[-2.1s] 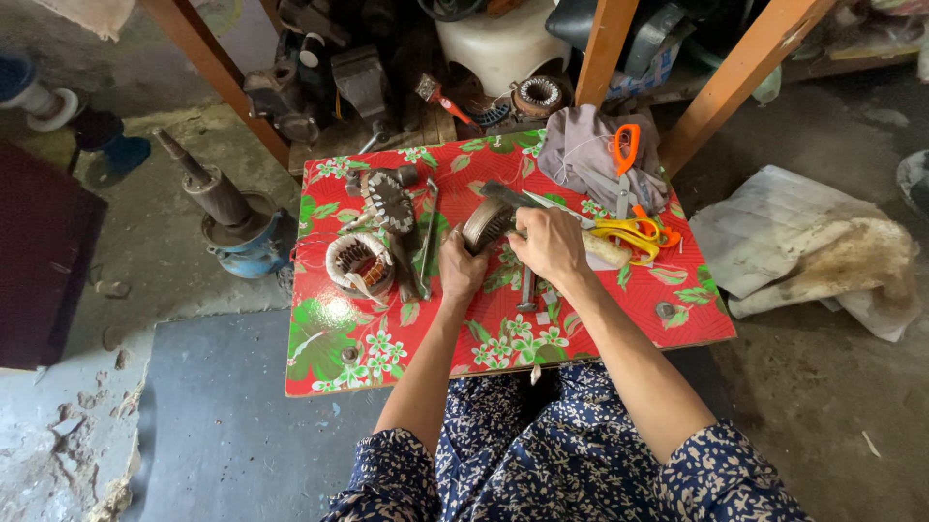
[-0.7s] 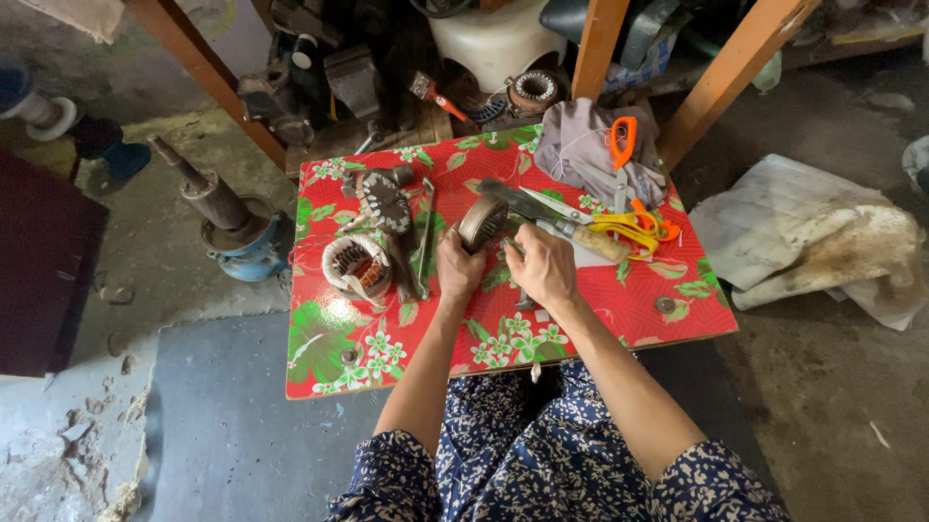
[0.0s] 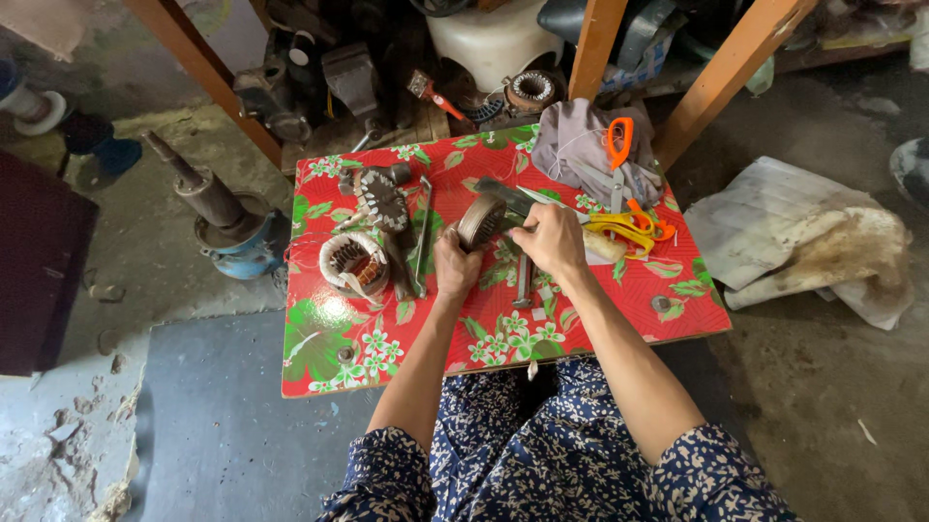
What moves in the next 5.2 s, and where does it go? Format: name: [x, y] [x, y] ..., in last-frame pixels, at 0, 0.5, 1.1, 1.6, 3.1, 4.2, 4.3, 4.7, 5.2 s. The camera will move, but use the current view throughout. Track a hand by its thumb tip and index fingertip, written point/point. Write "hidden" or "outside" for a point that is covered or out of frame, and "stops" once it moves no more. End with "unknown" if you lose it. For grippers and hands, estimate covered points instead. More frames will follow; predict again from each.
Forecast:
right hand: [511, 231]/[527, 229] [521, 246]/[535, 246] [509, 251]/[524, 255] [496, 237]/[509, 240] [521, 251]/[535, 249] [504, 224]/[517, 220] [510, 228]/[527, 226] [524, 243]/[537, 239] [523, 237]/[539, 237]

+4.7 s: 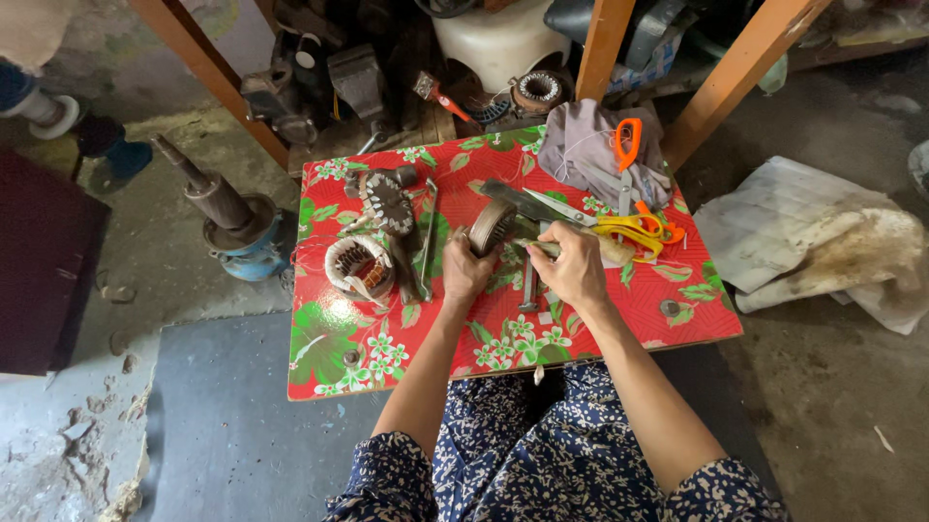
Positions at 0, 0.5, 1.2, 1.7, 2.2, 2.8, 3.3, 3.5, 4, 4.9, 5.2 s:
thin flat metal file: [537, 245] [535, 242] [532, 242] [530, 241] [527, 230] [531, 205] [540, 218] [544, 224] [554, 239] hidden hidden
left hand: [500, 247]/[479, 238] [501, 249]/[481, 240] [502, 250]/[483, 238] [502, 250]/[482, 240] [501, 249]/[479, 239] [500, 248]/[478, 236] [498, 250]/[478, 240] [496, 247]/[476, 233] [493, 252]/[471, 243] [480, 234]/[466, 233] [482, 241]/[466, 240]
right hand: [528, 246]/[542, 243] [527, 240]/[543, 240] [522, 241]/[539, 239] [523, 240]/[538, 240] [520, 234]/[537, 231] [528, 212]/[539, 209] [507, 233]/[519, 226] [504, 240]/[512, 235] [563, 244]/[567, 241] [537, 256]/[533, 228] [543, 230]/[536, 222]

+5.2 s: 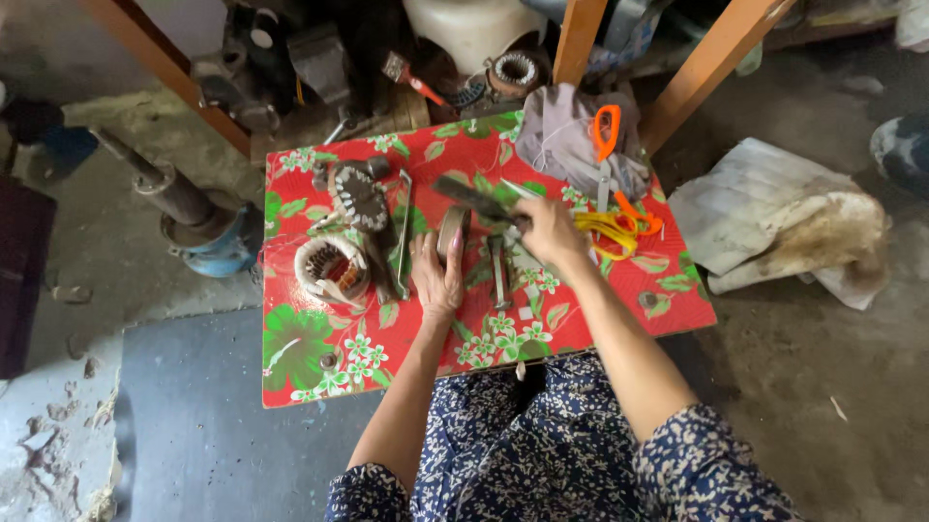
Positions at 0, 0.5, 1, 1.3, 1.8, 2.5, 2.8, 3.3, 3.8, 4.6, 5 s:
bare slotted steel stator ring: [454, 235] [451, 233] [458, 239] [458, 239] [481, 229] [475, 229] [478, 227] [471, 236] [474, 238] [474, 235] [475, 230]
small piece of sandpaper: hidden [512, 247] [512, 247] [505, 247] [484, 207] [472, 203] [477, 199] hidden hidden hidden hidden
left hand: [456, 241]/[440, 239] [456, 237]/[441, 228] [429, 245]/[420, 232] [429, 241]/[446, 248] [499, 243]/[476, 231] [490, 238]/[470, 228] [493, 233]/[473, 229] [495, 233]/[476, 224] [492, 234]/[469, 223] [489, 238]/[471, 232] [486, 231]/[475, 225]
right hand: [519, 226]/[511, 217] [505, 274]/[512, 272] [529, 254]/[531, 252] [520, 244]/[518, 234] [477, 207]/[478, 202] [461, 204]/[470, 194] [461, 192]/[480, 191] [459, 205]/[460, 199] [463, 237]/[469, 208] [465, 200]/[462, 188] [455, 234]/[464, 199]

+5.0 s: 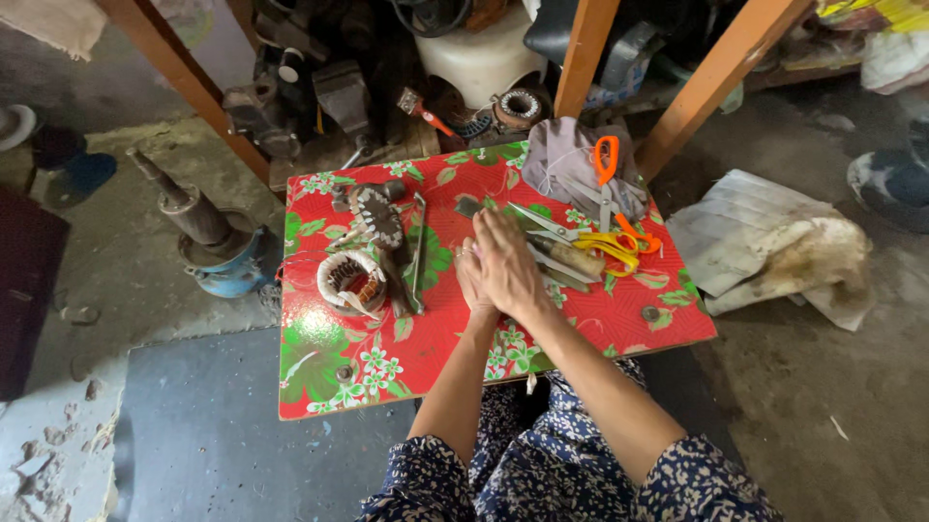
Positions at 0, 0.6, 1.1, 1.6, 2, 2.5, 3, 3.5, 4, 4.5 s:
small piece of sandpaper: hidden [486, 215] [486, 213] [486, 212] hidden hidden hidden hidden [485, 236] hidden
left hand: [499, 247]/[488, 242] [505, 255]/[484, 251] [491, 247]/[473, 235] [503, 254]/[484, 250] [486, 245]/[484, 249] [508, 258]/[488, 248] [511, 262]/[488, 253] [501, 255]/[487, 248] stops
right hand: [473, 248]/[481, 215] [486, 210]/[480, 208] [484, 259]/[483, 221] [486, 205]/[483, 208] [477, 258]/[482, 222] [486, 208]/[481, 215] [494, 239]/[480, 227] [494, 251]/[478, 233] [483, 244]/[481, 223] [433, 229]/[466, 187]

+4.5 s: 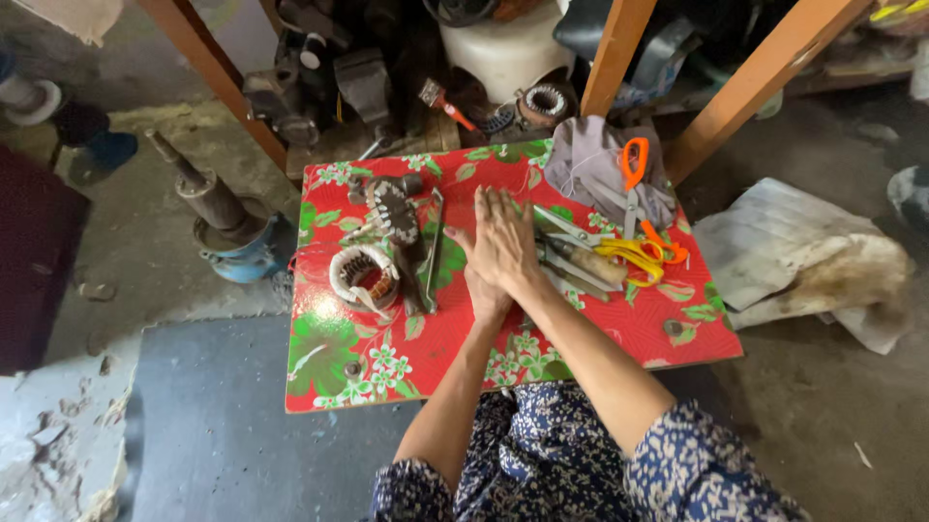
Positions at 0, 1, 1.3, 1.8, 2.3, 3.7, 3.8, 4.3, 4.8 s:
left hand: [520, 256]/[502, 238] [519, 253]/[499, 238] [515, 263]/[507, 259] [519, 267]/[505, 264] [516, 266]/[509, 260] [521, 249]/[498, 222] [516, 256]/[502, 237] [514, 257]/[505, 242] [518, 268]/[505, 257]
right hand: [451, 229]/[487, 187] [456, 221]/[485, 183] [469, 196]/[479, 196] [469, 210]/[492, 226] [452, 246]/[477, 247] [442, 230]/[472, 178] [454, 212]/[484, 172] [448, 230]/[473, 185] [445, 222]/[471, 192]

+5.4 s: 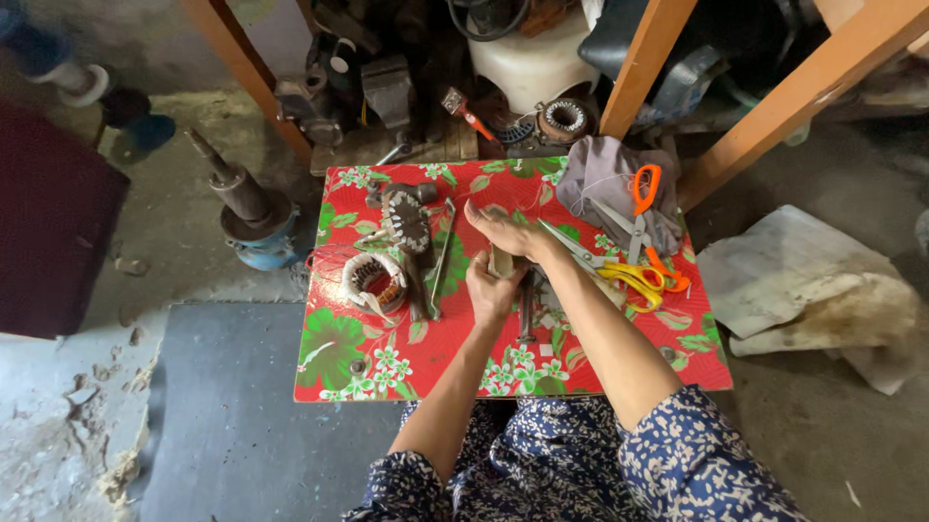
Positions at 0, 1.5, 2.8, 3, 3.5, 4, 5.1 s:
small piece of sandpaper: hidden hidden [516, 232] [509, 233] [547, 231] [551, 248] [522, 271]
left hand: [526, 264]/[506, 266] [521, 270]/[510, 262] [485, 250]/[471, 243] [468, 252]/[466, 245] [459, 245]/[491, 235] [470, 242]/[495, 225] [518, 225]/[522, 226]
right hand: [469, 210]/[479, 208] [466, 205]/[496, 198] [512, 237]/[506, 217] [510, 243]/[504, 229] [547, 245]/[552, 240] [550, 256]/[549, 253] [529, 274]/[521, 267]

